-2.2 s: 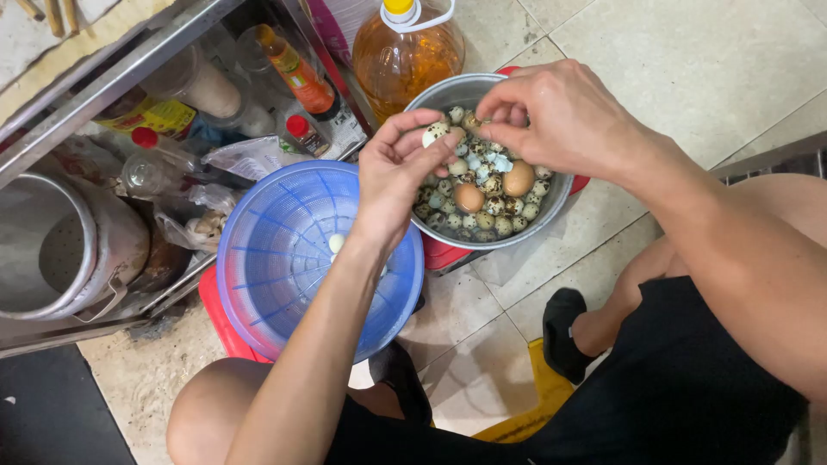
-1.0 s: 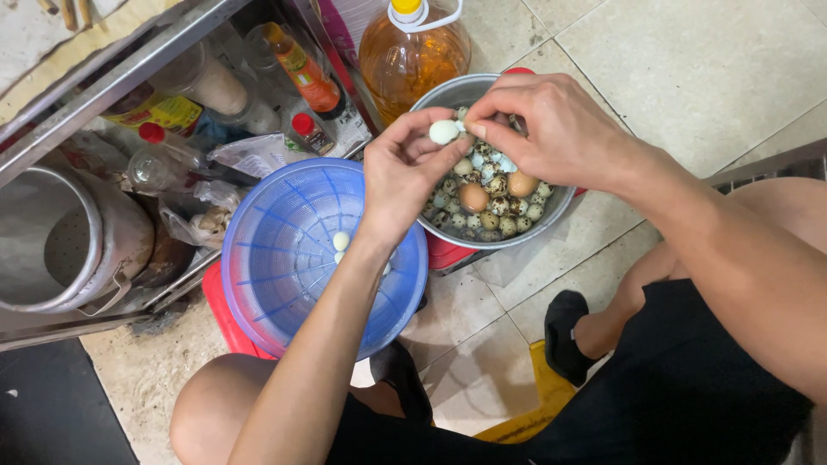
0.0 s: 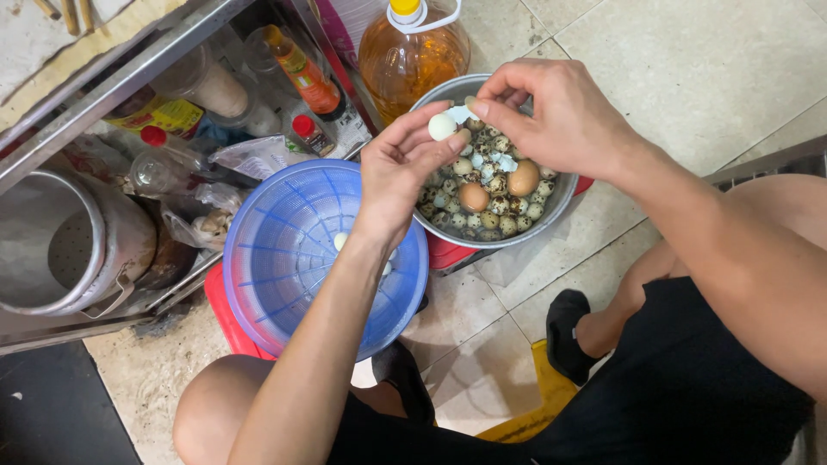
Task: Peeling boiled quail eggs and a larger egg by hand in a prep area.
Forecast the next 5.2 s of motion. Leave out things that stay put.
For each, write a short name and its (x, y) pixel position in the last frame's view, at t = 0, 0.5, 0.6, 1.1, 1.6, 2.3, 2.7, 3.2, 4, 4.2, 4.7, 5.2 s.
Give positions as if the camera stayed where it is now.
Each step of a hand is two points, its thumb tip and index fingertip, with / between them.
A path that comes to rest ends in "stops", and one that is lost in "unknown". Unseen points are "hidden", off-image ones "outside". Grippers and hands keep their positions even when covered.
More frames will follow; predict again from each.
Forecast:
quail egg: (442, 127) (428, 120) (425, 119) (440, 131) (442, 136) (407, 118) (382, 170) hidden hidden hidden hidden hidden
quail egg: hidden hidden hidden hidden hidden hidden hidden (472, 147) (448, 145) (465, 135) (510, 159) (477, 136)
left hand: (456, 144)/(448, 111) (444, 138)/(438, 96) (439, 132)/(433, 96) (456, 144)/(448, 112) (459, 146)/(451, 120) (423, 124)/(419, 99) (402, 170)/(396, 157) (387, 225)/(373, 203) (437, 139)/(426, 131) (451, 133)/(461, 126) (463, 150)/(465, 144) (457, 138)/(473, 131)
right hand: (475, 115)/(482, 104) (491, 102)/(498, 94) (495, 112)/(498, 99) (471, 135)/(463, 119) (473, 139)/(466, 124) (486, 114)/(489, 107) (494, 162)/(492, 158) (470, 161)/(467, 146) (449, 163)/(442, 137) (464, 151)/(461, 124) (520, 188)/(523, 178) (478, 154)/(472, 123)

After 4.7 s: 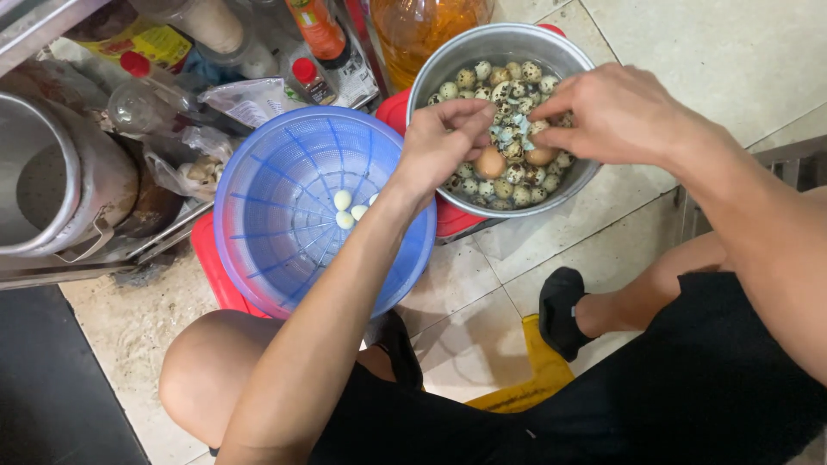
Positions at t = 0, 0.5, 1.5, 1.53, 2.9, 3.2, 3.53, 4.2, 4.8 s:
quail egg: (539, 128) (513, 97) (504, 80) (501, 80) (504, 87) (503, 90) (506, 87) (508, 88) (500, 84)
left hand: (492, 113)/(491, 108) (490, 98)/(507, 92) (478, 72)/(501, 69) (476, 72)/(498, 66) (475, 82)/(491, 66) (479, 86)/(493, 70) (486, 93)/(498, 69) (488, 98)/(497, 69) (478, 91)/(485, 67)
right hand: (547, 160)/(550, 149) (514, 117)/(510, 82) (528, 64)/(522, 60) (530, 64)/(523, 58) (538, 85)/(528, 69) (544, 78)/(535, 67) (550, 78)/(541, 64) (550, 77)/(539, 66) (533, 93)/(526, 74)

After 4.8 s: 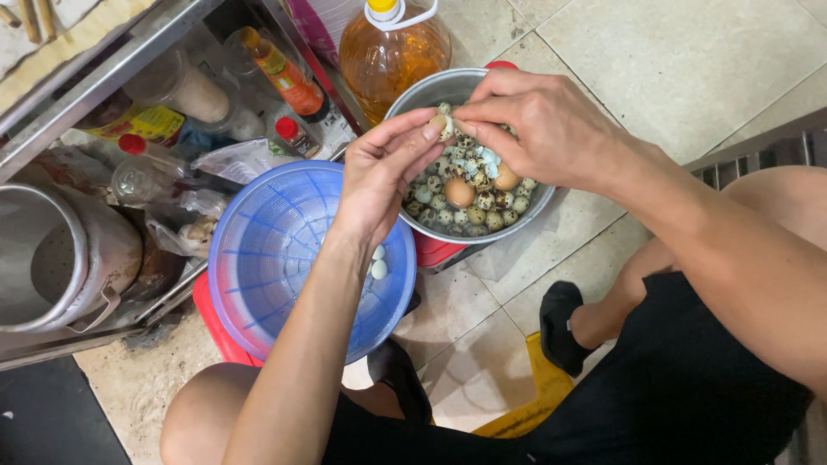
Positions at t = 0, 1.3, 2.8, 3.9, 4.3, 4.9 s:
quail egg: (443, 127) (435, 134) (433, 136) (421, 131) (416, 118) (417, 121)
left hand: (426, 133)/(431, 112) (448, 145)/(443, 115) (451, 148)/(443, 111) (442, 145)/(433, 109) (421, 136)/(419, 94) (433, 137)/(420, 92)
right hand: (470, 132)/(462, 116) (462, 141)/(458, 124) (461, 142)/(459, 124) (476, 127)/(471, 117) (483, 117)/(480, 108) (477, 133)/(476, 120)

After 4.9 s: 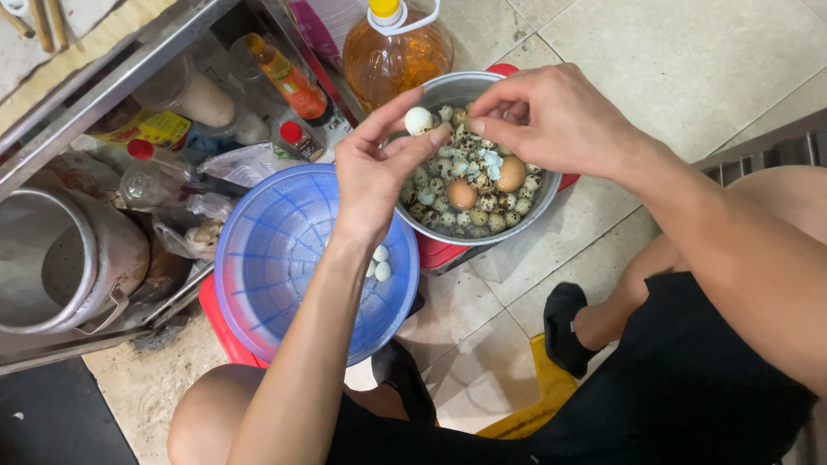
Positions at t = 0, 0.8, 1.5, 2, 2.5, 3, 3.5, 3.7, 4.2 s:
quail egg: (419, 121) (427, 136) (422, 126) (421, 125) (406, 123) (426, 132) (430, 137) (430, 134) (439, 127)
left hand: (435, 138)/(421, 93) (445, 140)/(436, 120) (442, 140)/(436, 102) (438, 142)/(431, 106) (426, 136)/(417, 98) (443, 142)/(435, 109) (447, 147)/(439, 121) (446, 146)/(439, 119) (428, 136)/(432, 112)
right hand: (479, 133)/(477, 121) (457, 145)/(452, 126) (463, 123)/(458, 115) (473, 114)/(470, 105) (489, 101)/(490, 94) (460, 137)/(455, 121) (459, 144)/(455, 128) (462, 136)/(457, 126) (463, 130)/(459, 118)

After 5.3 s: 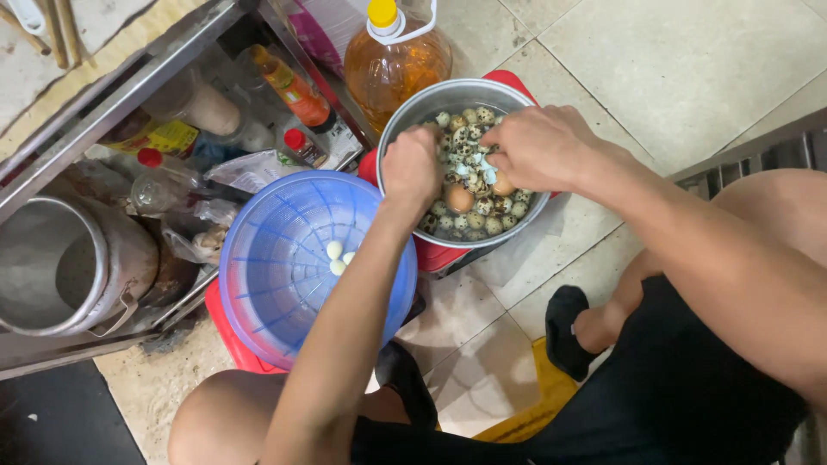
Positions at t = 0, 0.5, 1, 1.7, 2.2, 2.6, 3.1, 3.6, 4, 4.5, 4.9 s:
quail egg: hidden (437, 129) (438, 131) (440, 133) (444, 131) (386, 170) (349, 197) (319, 219) stops
quail egg: hidden hidden hidden hidden hidden hidden (440, 165) (447, 126) (441, 135) stops
left hand: (434, 150)/(440, 135) (427, 113)/(443, 126) (439, 158)/(432, 145) (428, 118)/(454, 126) (426, 110)/(461, 130) (384, 160)/(396, 160) (375, 208)/(355, 192) (425, 123)/(449, 124) (422, 125)/(438, 113) (418, 115)/(433, 127) (421, 127)/(436, 118)
right hand: (493, 160)/(486, 149) (495, 153)/(485, 139) (490, 159)/(484, 143) (474, 136)/(469, 127) (463, 125)/(457, 120) (455, 144)/(451, 141) (439, 176)/(435, 157) (444, 141)/(443, 117) (448, 129)/(445, 119) (458, 131)/(448, 119) (466, 125)/(461, 116)

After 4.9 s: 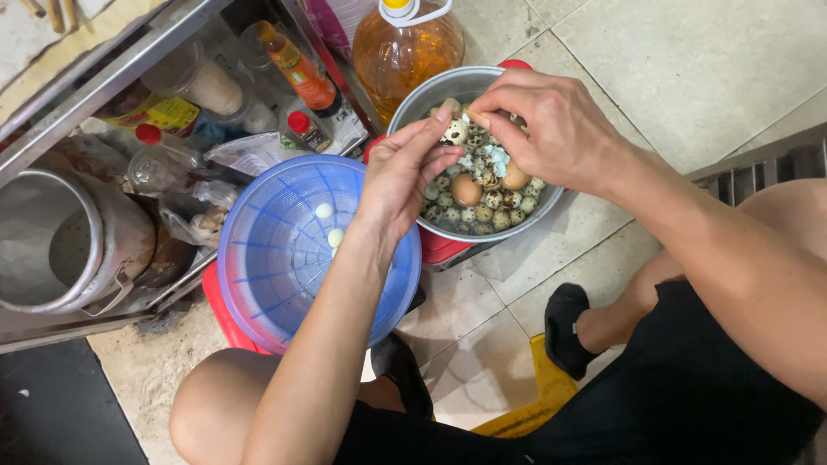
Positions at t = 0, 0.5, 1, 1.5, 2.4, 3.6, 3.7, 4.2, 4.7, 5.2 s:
left hand: (436, 121)/(451, 112) (439, 126)/(451, 111) (441, 127)/(453, 112) (441, 128)/(450, 112) (449, 141)/(458, 115) (447, 140)/(456, 117) (448, 142)/(460, 118) (464, 141)/(455, 111) stops
right hand: (485, 121)/(481, 112) (484, 127)/(477, 113) (496, 118)/(491, 110) (486, 129)/(478, 115) (496, 116)/(492, 111) (497, 118)/(493, 111) (497, 118)/(497, 112) (480, 138)/(474, 120) (481, 140)/(474, 128) (483, 135)/(482, 128)

